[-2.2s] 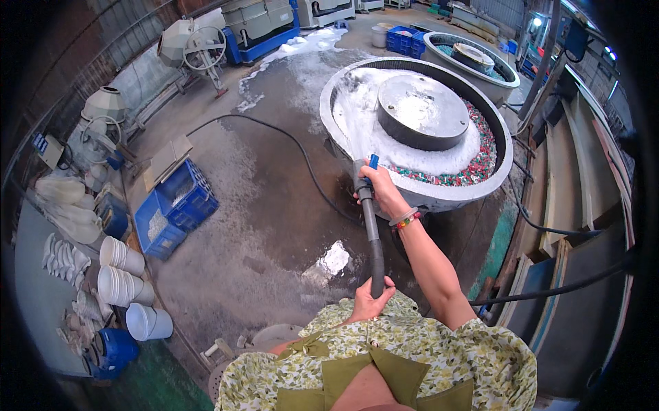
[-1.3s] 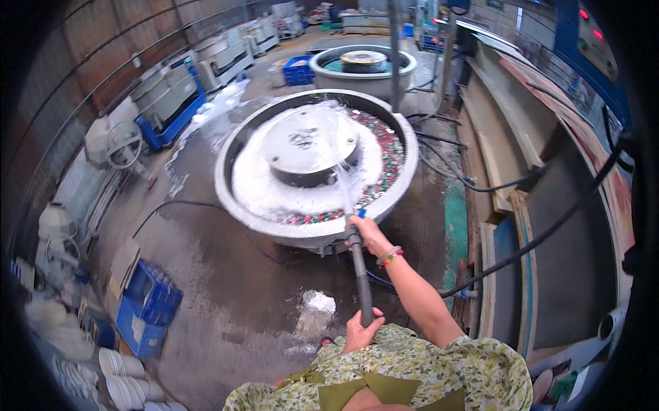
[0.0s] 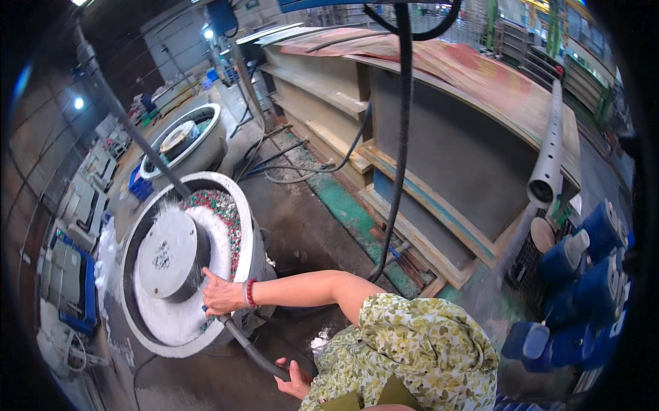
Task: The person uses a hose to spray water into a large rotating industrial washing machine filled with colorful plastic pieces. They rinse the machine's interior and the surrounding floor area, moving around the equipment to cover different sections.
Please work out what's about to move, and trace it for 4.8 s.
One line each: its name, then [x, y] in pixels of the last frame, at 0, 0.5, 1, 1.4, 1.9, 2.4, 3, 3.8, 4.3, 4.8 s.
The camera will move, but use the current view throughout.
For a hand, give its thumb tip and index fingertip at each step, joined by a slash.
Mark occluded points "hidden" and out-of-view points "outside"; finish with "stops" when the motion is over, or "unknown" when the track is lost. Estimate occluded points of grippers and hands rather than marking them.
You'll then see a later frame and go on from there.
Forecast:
black water hose with blue valve: [248, 347] [238, 377] outside outside outside [229, 410] [239, 400] [240, 403] [245, 409] outside
left hand: [291, 363]/[282, 362] [274, 391]/[265, 390] outside outside outside [239, 405]/outside [248, 395]/[251, 406] [250, 397]/[251, 410] [256, 405]/outside outside
right hand: [213, 315]/[218, 303] [219, 315]/[213, 305] [367, 365]/[371, 363] [331, 380]/[334, 376] [361, 370]/[365, 369] [378, 360]/[381, 358] [386, 381]/[387, 379] [384, 396]/[384, 395] [388, 392]/[387, 391] [385, 386]/[385, 385]

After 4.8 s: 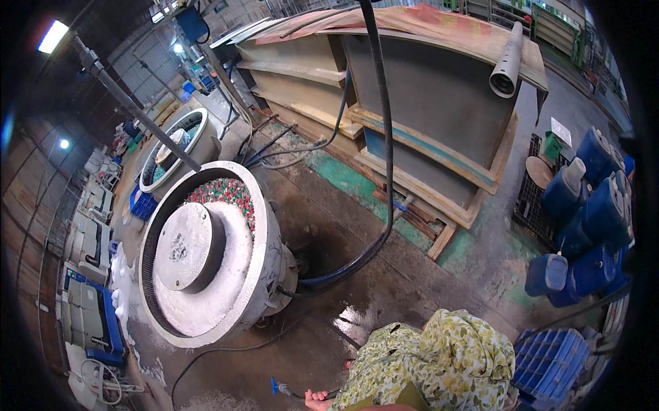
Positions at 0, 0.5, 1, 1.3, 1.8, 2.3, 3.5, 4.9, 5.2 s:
black water hose with blue valve: [295, 397] [292, 384] [290, 381] [290, 386] [295, 388] [302, 400] outside outside outside
left hand: [306, 388]/[312, 396] [303, 380]/[306, 384] [300, 369]/[303, 373] [301, 374]/[304, 378] [305, 379]/[307, 387] [311, 390]/[309, 392] outside outside outside
right hand: [420, 336]/[419, 335] [426, 334]/[425, 333] [420, 320]/[418, 319] [422, 325]/[419, 325] [436, 319]/[436, 318] [422, 306]/[427, 306] [374, 339]/[378, 342] [373, 361]/[373, 349] [379, 361]/[380, 350]

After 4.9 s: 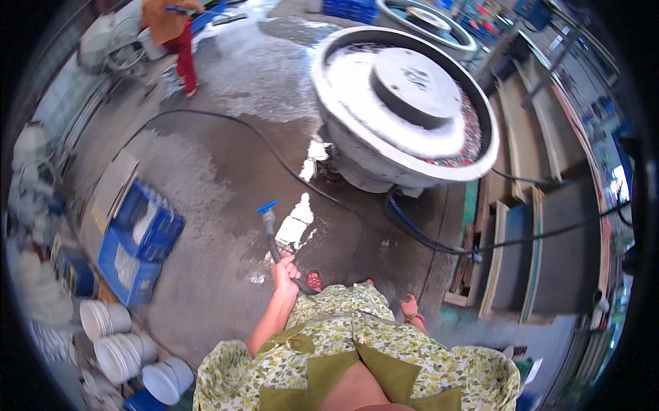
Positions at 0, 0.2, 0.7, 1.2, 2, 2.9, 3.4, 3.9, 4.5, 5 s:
black water hose with blue valve: [273, 245] [277, 238] [268, 237] [272, 241] [311, 256] [337, 268] [340, 272] [338, 273] [342, 267] [338, 267]
left hand: [291, 255]/[286, 254] [293, 249]/[289, 248] [280, 242]/[275, 245] [285, 247]/[281, 247] [328, 266]/[322, 265] [353, 276]/[347, 275] [357, 281]/[351, 280] [356, 281]/[350, 279] stops
right hand: [400, 302]/[407, 294] [397, 306]/[404, 300] [391, 289]/[393, 288] [396, 304]/[398, 304] [416, 309]/[415, 311] [423, 308]/[422, 310] [424, 311]/[422, 313] [426, 303]/[424, 304] [424, 307]/[423, 308] [419, 309]/[418, 309]

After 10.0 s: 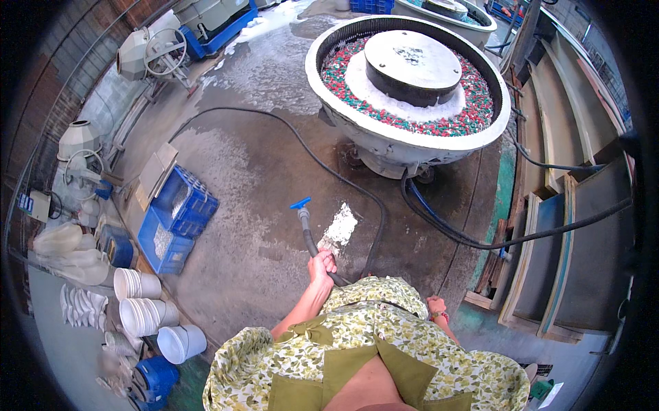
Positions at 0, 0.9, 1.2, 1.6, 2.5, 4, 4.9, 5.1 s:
black water hose with blue valve: [309, 239] [307, 242] [308, 241] [305, 247] [320, 242] [282, 223] [247, 221] [242, 221]
left hand: [329, 252]/[324, 250] [328, 253]/[322, 251] [328, 252]/[322, 250] [325, 258]/[321, 255] [336, 256]/[332, 253] [298, 236]/[293, 235] [258, 235]/[255, 232] [253, 234]/[251, 232]
right hand: [427, 299]/[428, 299] [427, 300]/[427, 301] [426, 299]/[426, 300] [427, 298]/[427, 299] [400, 337]/[399, 339] [397, 310]/[392, 314] [351, 332]/[347, 331] [351, 320]/[347, 320]

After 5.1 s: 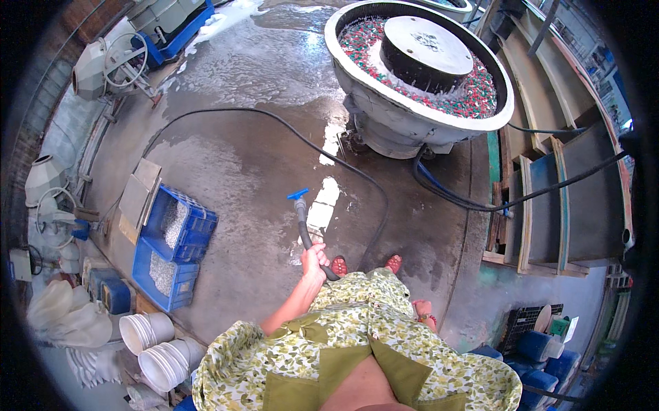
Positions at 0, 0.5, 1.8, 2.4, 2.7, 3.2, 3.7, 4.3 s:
black water hose with blue valve: [304, 232] [295, 238] [290, 236] [289, 241] [320, 209] [428, 211] [460, 193] [465, 182]
left hand: [323, 244]/[317, 243] [315, 248]/[310, 248] [312, 243]/[306, 243] [309, 246]/[305, 245] [340, 229]/[336, 221] [427, 259]/[420, 236] [460, 241]/[459, 215] [481, 231]/[474, 206]
right hand: [417, 302]/[412, 303] [422, 299]/[425, 297] [419, 291]/[415, 287] [409, 291]/[408, 287] [430, 234]/[429, 227] [450, 156]/[423, 180] [467, 132]/[451, 137] [455, 121]/[452, 122]

